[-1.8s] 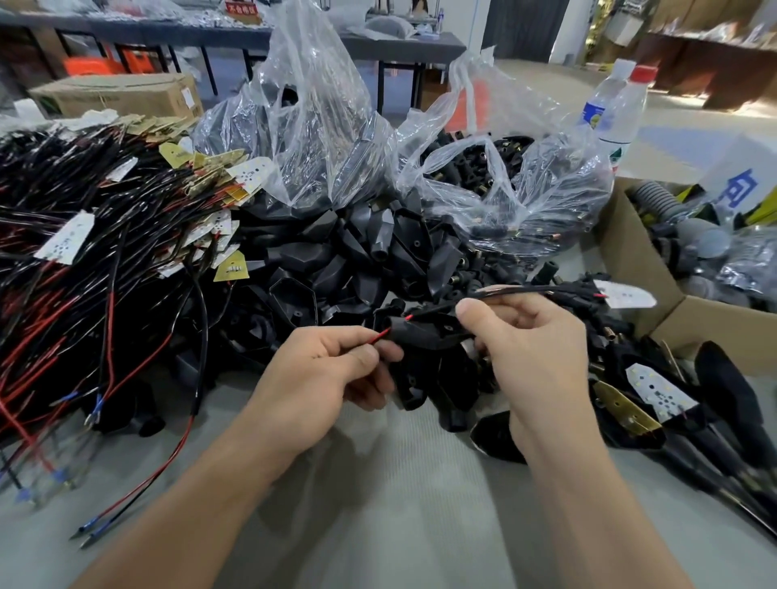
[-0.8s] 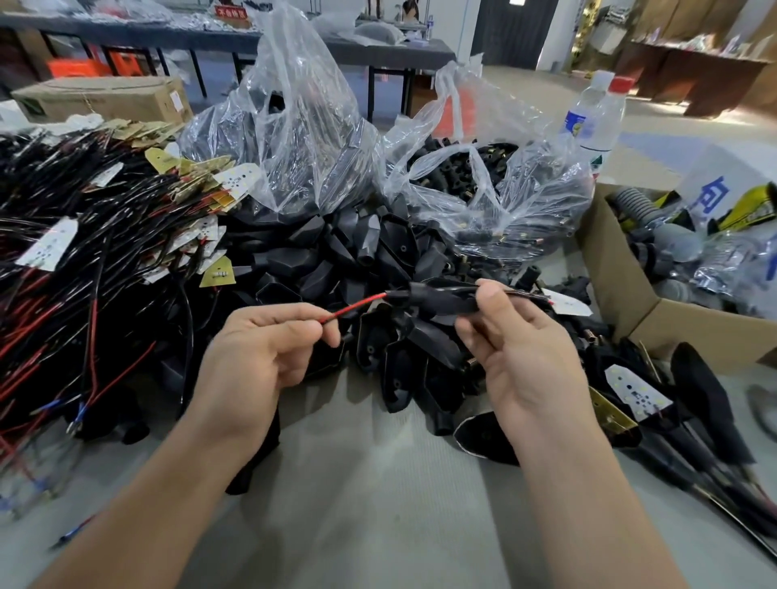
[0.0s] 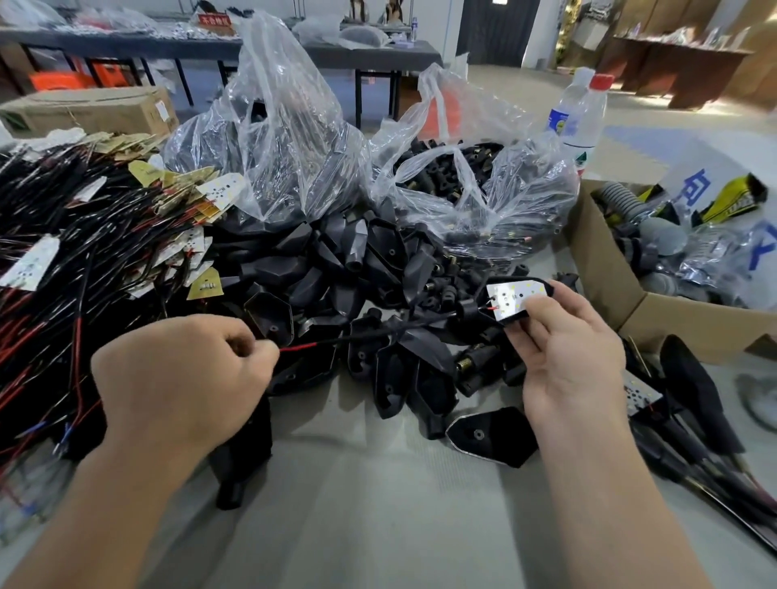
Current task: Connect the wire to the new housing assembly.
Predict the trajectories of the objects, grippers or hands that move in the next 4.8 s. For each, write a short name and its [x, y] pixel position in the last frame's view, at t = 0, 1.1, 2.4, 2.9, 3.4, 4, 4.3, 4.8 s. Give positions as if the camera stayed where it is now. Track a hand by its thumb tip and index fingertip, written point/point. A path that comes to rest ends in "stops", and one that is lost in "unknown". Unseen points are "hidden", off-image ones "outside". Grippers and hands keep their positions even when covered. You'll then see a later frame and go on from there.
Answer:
red and black wire with white LED board: [358, 336] [364, 351] [359, 412] [359, 412] [359, 412] [288, 428] [327, 337] [319, 348]
black plastic lamp housing: [498, 304] [452, 335] hidden [481, 433] [481, 433] [481, 433] [475, 425] [484, 421]
black stem connector with brass thread: hidden hidden [388, 332] [273, 321] [255, 323] [232, 325] [239, 348] hidden
left hand: [264, 337]/[260, 354] [342, 358]/[357, 347] [367, 367]/[373, 326] [270, 298]/[285, 283] [219, 303]/[236, 290] [259, 329]/[276, 315] [272, 335]/[284, 335] [257, 295]/[273, 291]
right hand: [521, 300]/[536, 281] [474, 322]/[478, 300] [399, 334]/[392, 315] [371, 370]/[348, 342] [333, 372]/[303, 359] [311, 412]/[300, 395] [355, 354]/[333, 310] [357, 364]/[338, 362]

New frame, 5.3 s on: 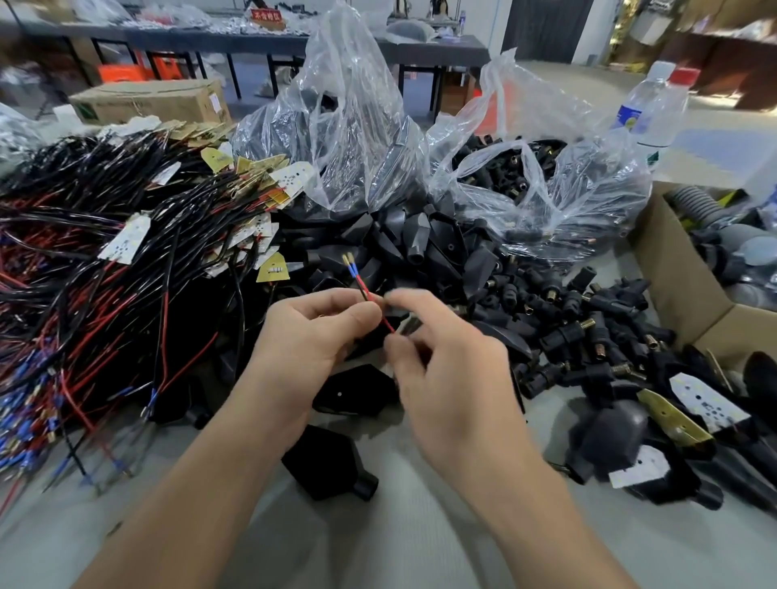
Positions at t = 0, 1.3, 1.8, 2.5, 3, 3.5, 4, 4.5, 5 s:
red and black wire with white LED board: [386, 322] [394, 333] [399, 329] [415, 332] [418, 367] [418, 355] [403, 355] [408, 351] [437, 351]
black plastic lamp housing: [609, 437] [702, 474] [693, 471] [701, 473] [695, 473] [687, 476] [676, 471] [680, 473] [688, 472]
black stem connector with brass thread: hidden [345, 292] [360, 300] [349, 347] [325, 314] [338, 293] [329, 302] [342, 305] [384, 318]
left hand: [376, 309]/[383, 308] [327, 277]/[339, 273] [346, 285]/[356, 277] [365, 327]/[382, 312] [374, 304]/[380, 306] [333, 272]/[334, 310] [317, 282]/[329, 286] [336, 284]/[347, 285] [381, 309]/[384, 302]
right hand: [393, 336]/[379, 301] [398, 338]/[394, 336] [404, 332]/[395, 352] [412, 342]/[404, 338] [424, 339]/[420, 339] [402, 348]/[412, 342] [383, 361]/[390, 365] [387, 360]/[391, 365] [430, 316]/[420, 325]

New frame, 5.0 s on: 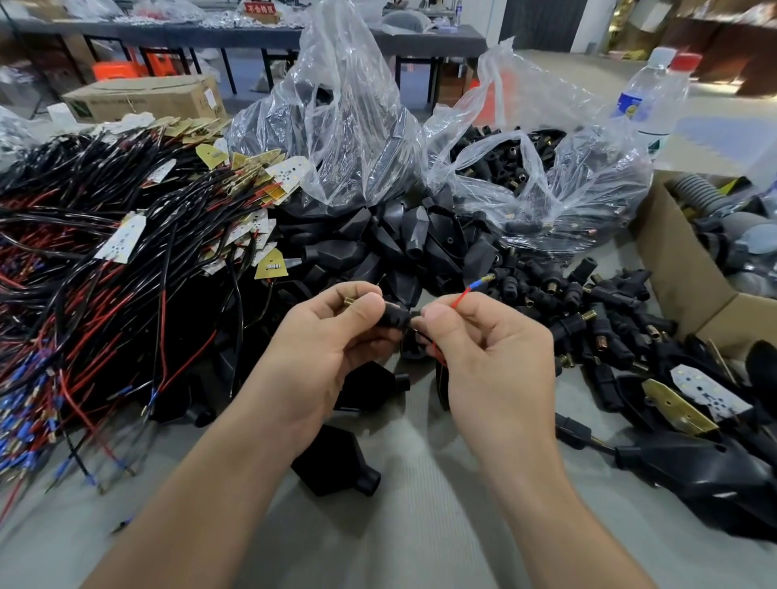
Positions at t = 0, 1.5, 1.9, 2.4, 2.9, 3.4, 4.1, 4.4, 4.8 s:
red and black wire with white LED board: [437, 346] [415, 330] [417, 320] [417, 331] [412, 338] [425, 333] [408, 335] [435, 388] [437, 375]
left hand: [380, 304]/[383, 297] [386, 303]/[382, 295] [379, 299]/[377, 291] [386, 302]/[385, 291] [400, 303]/[380, 297] [401, 318]/[405, 307] [389, 296]/[380, 316] [391, 316]/[400, 303] [373, 322]/[395, 293]
right hand: [429, 311]/[420, 319] [433, 332]/[431, 367] [421, 326]/[423, 337] [426, 334]/[426, 343] [417, 340]/[415, 345] [424, 335]/[425, 360] [411, 337]/[410, 350] [410, 338]/[413, 354] [415, 340]/[402, 362]

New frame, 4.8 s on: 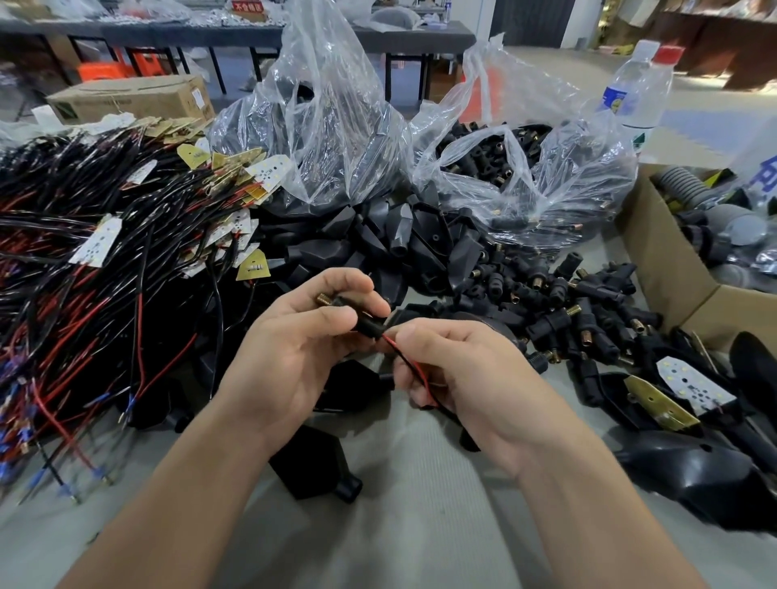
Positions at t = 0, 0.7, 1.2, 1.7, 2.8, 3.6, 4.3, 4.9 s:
red and black wire with white LED board: [419, 374] [400, 342] [391, 332] [407, 326] [398, 333] [386, 333] [398, 318] [407, 316]
left hand: [352, 322]/[374, 292] [391, 340]/[385, 314] [381, 314]/[365, 315] [380, 312]/[362, 301] [387, 346]/[380, 305] [385, 316]/[367, 317] [373, 310]/[371, 299] [381, 314]/[375, 304]
right hand: [397, 339]/[384, 361] [396, 344]/[403, 368] [397, 331]/[403, 363] [420, 328]/[419, 354] [405, 335]/[405, 357] [387, 338]/[378, 345] [413, 321]/[405, 333] [397, 330]/[406, 333]

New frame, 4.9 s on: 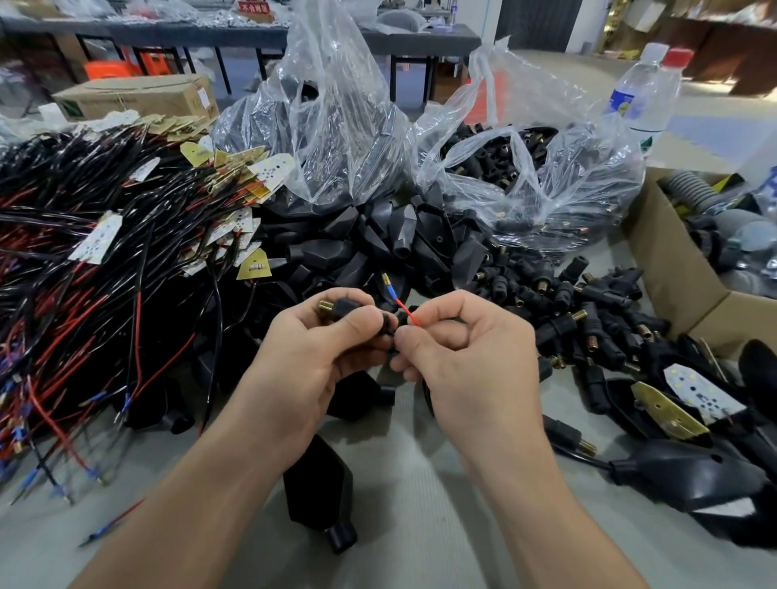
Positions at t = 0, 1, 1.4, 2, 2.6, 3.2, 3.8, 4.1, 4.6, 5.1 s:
red and black wire with white LED board: [410, 318] [406, 321] [401, 328] [401, 327] [399, 320] [396, 324] [393, 340] [393, 341] [392, 329] [386, 335]
left hand: [384, 316]/[378, 306] [370, 300]/[377, 299] [379, 309]/[379, 301] [386, 314]/[385, 304] [391, 317]/[385, 305] [391, 320]/[374, 306] [386, 322]/[376, 311] [386, 328]/[379, 313] [402, 321]/[376, 315] [383, 307]/[361, 333]
right hand: [399, 332]/[408, 335] [427, 314]/[417, 344] [421, 319]/[415, 351] [404, 326]/[409, 334] [401, 323]/[394, 334] [399, 327]/[384, 334] [403, 337]/[404, 372] [404, 343]/[416, 384] [394, 333]/[384, 350] [385, 338]/[387, 355]

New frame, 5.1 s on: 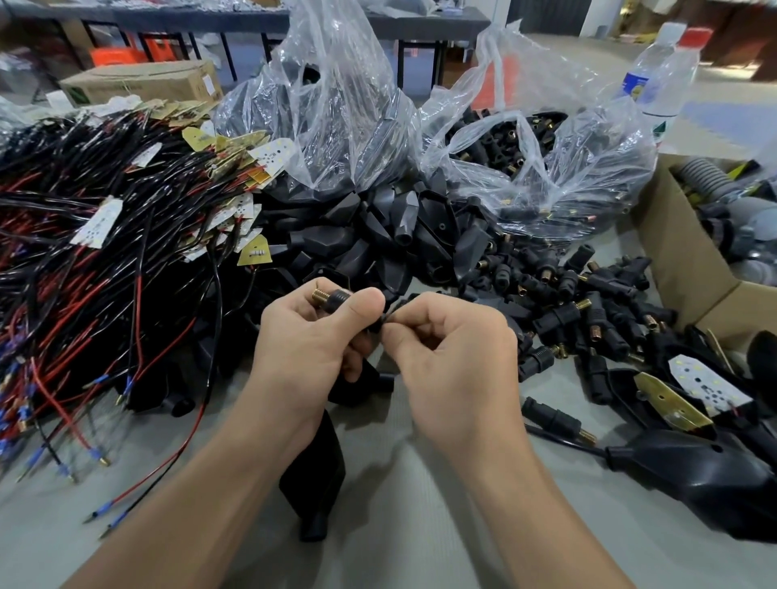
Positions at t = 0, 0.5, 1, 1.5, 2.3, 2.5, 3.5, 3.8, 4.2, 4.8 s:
red and black wire with white LED board: [385, 322] [386, 325] [393, 324] [439, 340] [419, 364] [420, 347] [448, 327] [442, 323] [376, 335] [397, 332]
black stem connector with brass thread: [346, 305] [346, 308] [358, 301] [323, 299] [331, 296] [326, 299] [347, 285] [354, 287] [349, 290] [351, 295]
left hand: [382, 293]/[359, 319] [377, 289]/[362, 316] [389, 299]/[383, 306] [332, 304]/[331, 286] [365, 294]/[374, 298] [369, 295]/[380, 296] [344, 278]/[352, 264] [355, 280]/[362, 269] [350, 278]/[357, 271] [354, 283]/[355, 274]
right hand: [384, 325]/[385, 341] [391, 326]/[385, 337] [392, 329]/[393, 336] [423, 312]/[424, 312] [435, 356]/[426, 320] [410, 342]/[390, 301] [384, 339]/[392, 343] [370, 312]/[378, 316] [375, 312]/[393, 285] [400, 307]/[397, 330]

